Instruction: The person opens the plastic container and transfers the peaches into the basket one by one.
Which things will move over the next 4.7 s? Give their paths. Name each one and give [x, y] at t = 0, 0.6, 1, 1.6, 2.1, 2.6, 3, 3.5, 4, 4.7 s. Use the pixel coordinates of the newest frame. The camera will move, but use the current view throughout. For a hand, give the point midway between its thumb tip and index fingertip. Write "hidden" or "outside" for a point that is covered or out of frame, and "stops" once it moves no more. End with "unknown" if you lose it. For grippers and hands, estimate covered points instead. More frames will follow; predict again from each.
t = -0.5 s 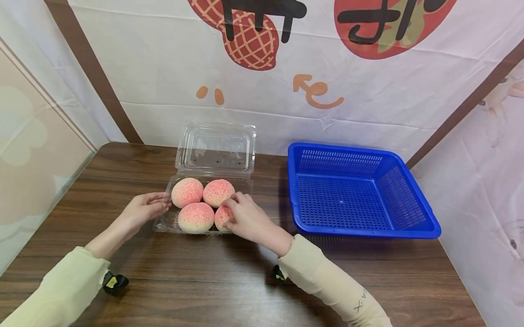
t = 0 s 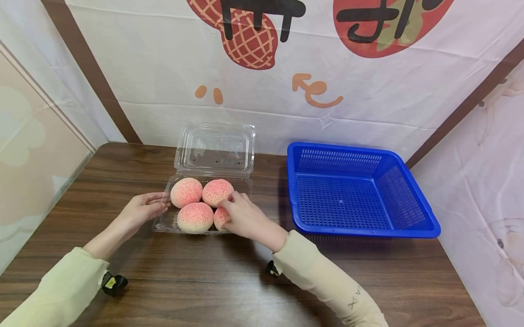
pink and cream peach: [227, 217] [226, 217] [227, 217] [226, 217] [226, 214] [226, 211] [224, 208] [222, 205] [224, 205] [228, 197]
right hand: [211, 216] [209, 216] [212, 220] [210, 218] [208, 219] [207, 215] [207, 213] [206, 209] [206, 209] [211, 202]

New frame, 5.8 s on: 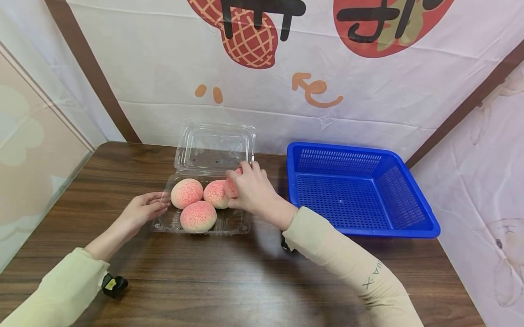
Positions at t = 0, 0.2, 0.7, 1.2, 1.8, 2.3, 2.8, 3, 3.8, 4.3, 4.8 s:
pink and cream peach: [237, 185] [239, 184] [244, 180] [248, 177] [251, 173] [253, 170] [257, 166] [259, 164] [268, 159] [276, 156] [281, 155]
right hand: [219, 190] [220, 188] [226, 183] [230, 180] [232, 177] [235, 173] [238, 169] [240, 168] [250, 161] [257, 157] [263, 156]

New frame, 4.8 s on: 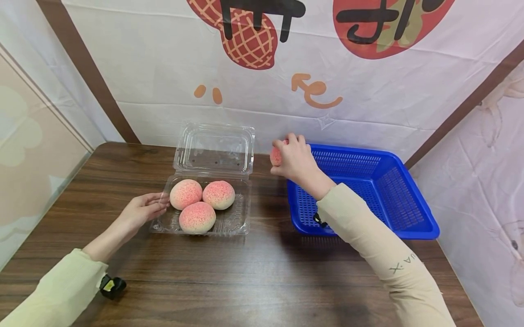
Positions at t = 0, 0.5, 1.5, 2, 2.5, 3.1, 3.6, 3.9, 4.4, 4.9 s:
pink and cream peach: [281, 155] [287, 154] [300, 155] [304, 157] [308, 160] [310, 165] [309, 170] [310, 174] [311, 179] [312, 179]
right hand: [262, 156] [268, 156] [281, 155] [285, 156] [289, 159] [290, 165] [291, 170] stops

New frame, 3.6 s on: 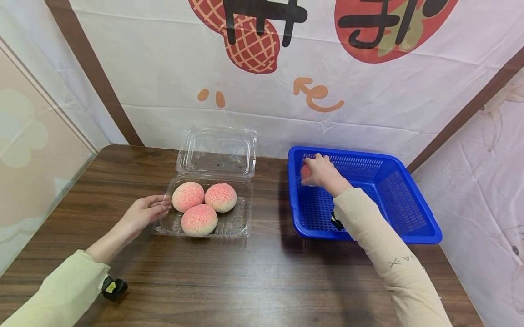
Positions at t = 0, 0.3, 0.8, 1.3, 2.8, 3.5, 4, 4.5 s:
pink and cream peach: [311, 173] [311, 177] [313, 182] stops
right hand: [293, 173] [293, 176] [295, 177] [293, 173] [283, 162] [274, 161] [265, 159] [256, 160]

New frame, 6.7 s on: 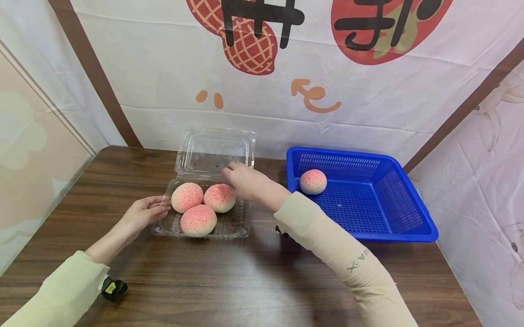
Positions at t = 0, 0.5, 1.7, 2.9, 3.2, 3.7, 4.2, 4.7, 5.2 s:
right hand: [216, 182] [212, 187] [205, 196] [208, 207] [208, 207] [209, 206] [208, 204] [205, 201] [204, 197]

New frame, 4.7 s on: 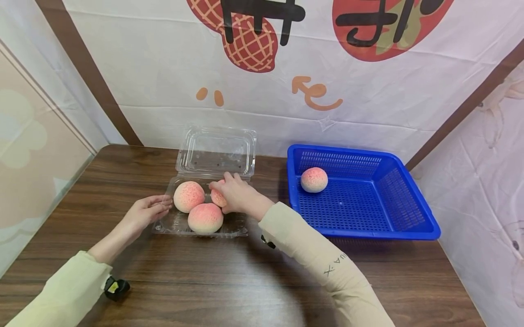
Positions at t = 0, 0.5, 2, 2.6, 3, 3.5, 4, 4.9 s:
pink and cream peach: [224, 193] [222, 190] [227, 170] [234, 165] [240, 162] [248, 159] [257, 157] [274, 156]
right hand: [206, 200] [204, 196] [211, 177] [217, 171] [222, 169] [231, 166] [238, 162] [256, 161]

